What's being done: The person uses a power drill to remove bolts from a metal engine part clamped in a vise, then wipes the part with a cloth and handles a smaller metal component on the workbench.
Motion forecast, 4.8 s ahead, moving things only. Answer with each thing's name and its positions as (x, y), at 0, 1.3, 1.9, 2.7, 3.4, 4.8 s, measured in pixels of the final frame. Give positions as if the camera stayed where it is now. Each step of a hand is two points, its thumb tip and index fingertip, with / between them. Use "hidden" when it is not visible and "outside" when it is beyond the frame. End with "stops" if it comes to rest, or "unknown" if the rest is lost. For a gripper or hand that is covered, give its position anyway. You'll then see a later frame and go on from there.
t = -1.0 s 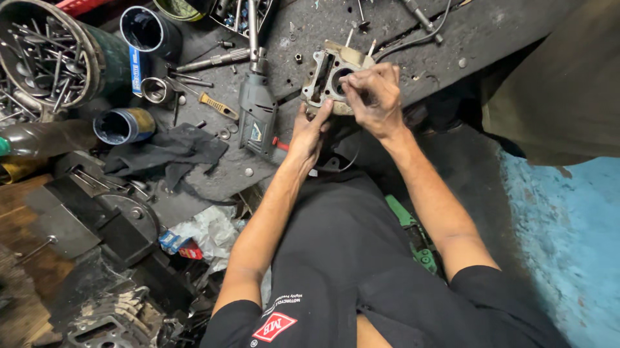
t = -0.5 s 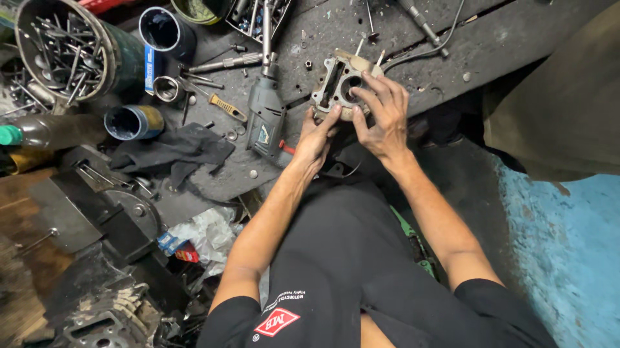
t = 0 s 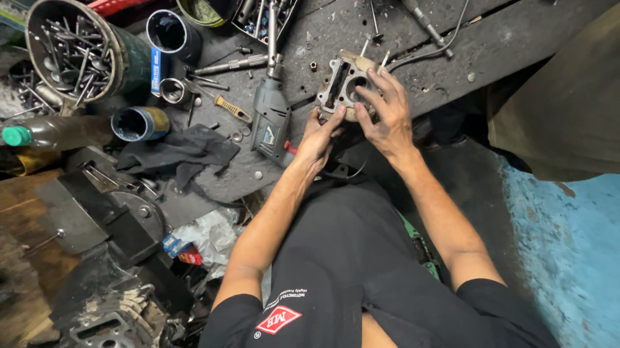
right hand: (357, 107)/(359, 91) (360, 101)/(362, 90) (359, 99)/(368, 85) (376, 81)/(387, 74) (373, 104)/(370, 83) (359, 101)/(363, 90)

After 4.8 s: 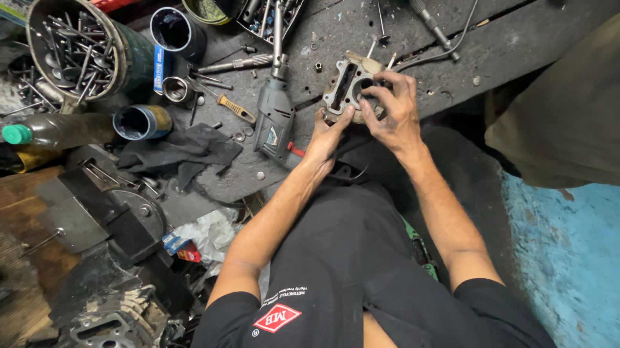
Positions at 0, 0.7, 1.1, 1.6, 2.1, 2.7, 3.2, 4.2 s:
metal engine cylinder head: (356, 87) (355, 88) (356, 88) (355, 89) (359, 95) (356, 113) (354, 118) (353, 101)
small steel engine valve: hidden hidden hidden hidden (411, 85) (420, 111) (384, 112) (360, 106)
left hand: (350, 110)/(334, 104) (351, 110)/(341, 102) (351, 111)/(337, 103) (352, 112)/(333, 106) (351, 116)/(330, 109) (344, 139)/(329, 123) (345, 139)/(326, 128) (343, 127)/(334, 116)
right hand: (364, 102)/(368, 92) (362, 103)/(367, 92) (363, 103)/(367, 93) (364, 102)/(368, 92) (419, 66)/(417, 65) (417, 110)/(429, 105) (387, 116)/(399, 109) (362, 125)/(366, 107)

